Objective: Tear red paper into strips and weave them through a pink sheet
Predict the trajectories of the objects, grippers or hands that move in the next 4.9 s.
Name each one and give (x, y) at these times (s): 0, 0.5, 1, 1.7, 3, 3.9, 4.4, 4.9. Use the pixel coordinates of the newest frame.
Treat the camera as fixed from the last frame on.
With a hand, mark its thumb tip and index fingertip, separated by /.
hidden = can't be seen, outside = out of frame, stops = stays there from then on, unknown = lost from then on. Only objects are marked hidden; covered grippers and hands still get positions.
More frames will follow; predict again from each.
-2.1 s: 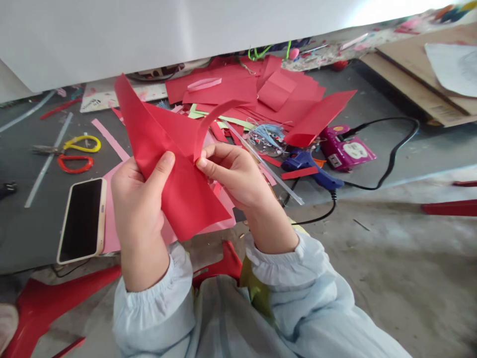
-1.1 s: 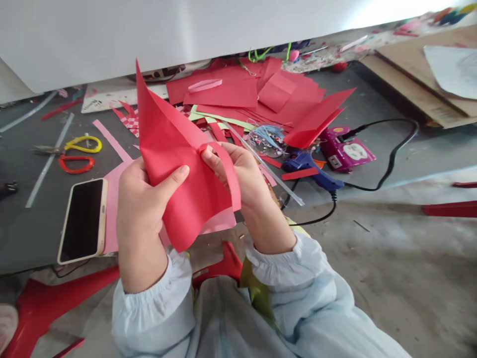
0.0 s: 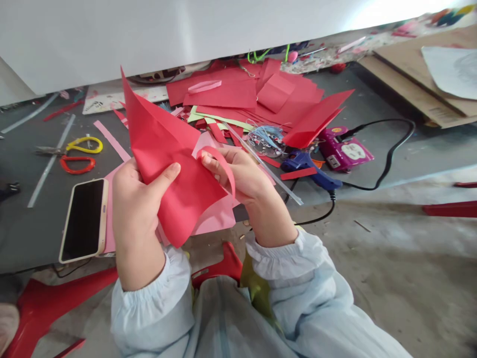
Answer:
red paper sheet: (173, 164) (170, 162) (162, 159) (159, 160) (150, 157) (145, 158) (141, 155) (142, 155)
red paper strip: (226, 167) (226, 166) (205, 174) (227, 179) (217, 170) (209, 175) (223, 176) (224, 173)
left hand: (184, 164)/(168, 160) (181, 162)/(166, 157) (176, 163)/(161, 160) (172, 162)/(157, 161) (162, 160)/(149, 159) (158, 159)/(144, 159) (155, 159)/(139, 153) (156, 157)/(142, 156)
right hand: (200, 156)/(202, 167) (200, 155)/(203, 165) (197, 167)/(202, 168) (196, 171)/(202, 173) (199, 168)/(205, 169) (201, 171)/(205, 171) (199, 173)/(207, 176) (204, 169)/(209, 170)

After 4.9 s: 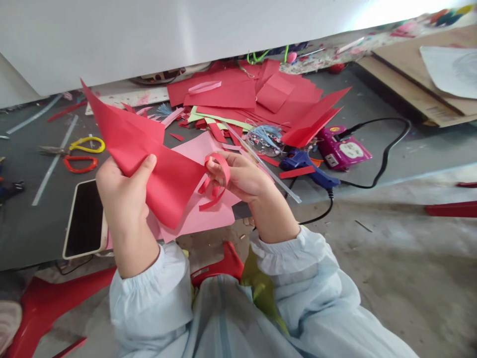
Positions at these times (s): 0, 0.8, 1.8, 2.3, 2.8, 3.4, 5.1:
red paper sheet: (143, 154) (122, 154) (121, 162) (98, 179) (121, 195) (135, 196) (158, 179)
red paper strip: (223, 171) (265, 142) (444, 126) (376, 128) (304, 137) (285, 139) (361, 122)
left hand: (157, 156)/(143, 155) (123, 148)/(111, 143) (103, 155)/(108, 156) (85, 173)/(89, 186) (64, 182)/(96, 189) (105, 197)/(111, 192) (158, 182)/(156, 173)
right hand: (203, 167)/(209, 168) (258, 137)/(262, 138) (410, 110)/(403, 125) (341, 118)/(346, 129) (278, 143)/(289, 140) (262, 139)/(273, 142) (336, 113)/(341, 124)

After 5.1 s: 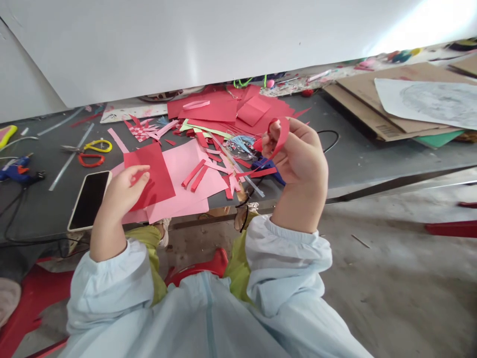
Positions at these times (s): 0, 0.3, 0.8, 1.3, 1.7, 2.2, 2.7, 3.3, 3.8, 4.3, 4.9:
red paper strip: (282, 132) (304, 123) (310, 123) (320, 121) (329, 120) (332, 121) (322, 121) (302, 123) (284, 125) (266, 129) (261, 132)
interwoven red and pink strips: (198, 173) (198, 173) (202, 166) (209, 163) (209, 163) (194, 160) (182, 165) (169, 167) (163, 169) (158, 172) (159, 174)
left hand: (150, 175)/(151, 169) (173, 179)/(172, 171) (201, 173)/(197, 171) (206, 167)/(207, 158) (206, 167)/(210, 159) (196, 161)/(192, 154) (180, 161)/(181, 151) (167, 159)/(170, 158) (162, 165)/(155, 152) (158, 167)/(150, 155) (157, 167)/(150, 157)
right hand: (265, 126)/(274, 134) (285, 113)/(289, 126) (294, 110)/(295, 129) (301, 112)/(302, 127) (313, 109)/(308, 127) (315, 109)/(310, 125) (305, 111)/(303, 125) (287, 112)/(290, 132) (267, 119)/(273, 129) (250, 128)/(260, 134) (248, 135)/(256, 136)

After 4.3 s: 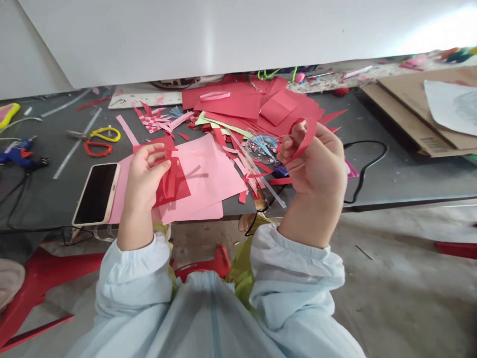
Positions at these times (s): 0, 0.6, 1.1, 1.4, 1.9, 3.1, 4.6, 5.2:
red paper strip: (309, 132) (301, 135) (275, 141) (272, 141) (209, 165) (211, 156) (213, 185) (199, 179)
interwoven red and pink strips: (171, 169) (172, 172) (176, 174) (169, 166) (163, 176) stops
left hand: (171, 164)/(162, 148) (169, 163)/(163, 151) (171, 166)/(166, 153) (168, 165)/(165, 155) (230, 179)/(226, 180) (205, 172)/(207, 170) (194, 170)/(200, 165) (199, 167)/(197, 168)
right hand: (289, 129)/(298, 137) (283, 136)/(292, 139) (264, 136)/(272, 134) (261, 135)/(268, 134) (217, 150)/(220, 151) (216, 146)/(214, 162) (221, 156)/(223, 165) (191, 173)/(202, 182)

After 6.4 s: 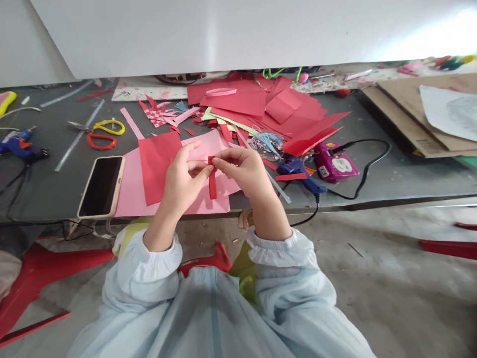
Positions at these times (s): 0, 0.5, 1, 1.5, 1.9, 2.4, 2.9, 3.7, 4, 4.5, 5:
red paper strip: (212, 179) (218, 168) (227, 163) (226, 163) (208, 164) (199, 173) (202, 166) (206, 160) (208, 162) (233, 152) (229, 157)
left hand: (211, 168)/(201, 145) (219, 179)/(209, 157) (220, 184)/(216, 165) (217, 184)/(212, 171) (210, 173)/(202, 160) (205, 161)/(207, 167) (197, 173)/(196, 176) (203, 169)/(201, 172) (207, 170)/(202, 174) (160, 161)/(161, 155) (174, 161)/(179, 152)
right hand: (210, 161)/(212, 165) (221, 149)/(222, 155) (234, 136)/(237, 145) (233, 140)/(235, 147) (219, 167)/(217, 168) (201, 174)/(202, 174) (208, 160)/(208, 165) (212, 157)/(213, 162) (213, 157)/(214, 165) (239, 146)/(241, 151) (235, 152)/(237, 153)

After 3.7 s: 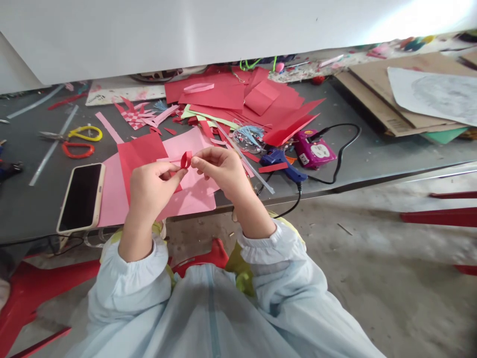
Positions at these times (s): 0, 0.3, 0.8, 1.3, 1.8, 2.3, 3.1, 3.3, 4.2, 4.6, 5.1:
red paper strip: (185, 161) (188, 164) (210, 152) (207, 157) (207, 158) (205, 159) (208, 155) (204, 156) (198, 159) (200, 152) (194, 159)
interwoven red and pink strips: (168, 160) (168, 160) (168, 160) (160, 169) (161, 168) (159, 173) (158, 161) (155, 158) (156, 159) (170, 169) (175, 171)
left hand: (184, 170)/(183, 174) (189, 171)/(185, 176) (141, 167)/(142, 160) (157, 165)/(162, 154) (157, 166)/(162, 161) (160, 171)/(158, 161) (155, 158)/(155, 151) (153, 158)/(153, 151) (156, 161)/(161, 156) (171, 168)/(173, 165) (177, 169)/(181, 165)
right hand: (187, 158)/(193, 163) (187, 159)/(193, 166) (215, 145)/(219, 149) (212, 151)/(216, 152) (210, 154)/(212, 155) (208, 155)/(211, 157) (211, 153)/(216, 153) (210, 154)/(215, 156) (202, 150)/(216, 162) (206, 147)/(209, 148) (195, 156)/(196, 158)

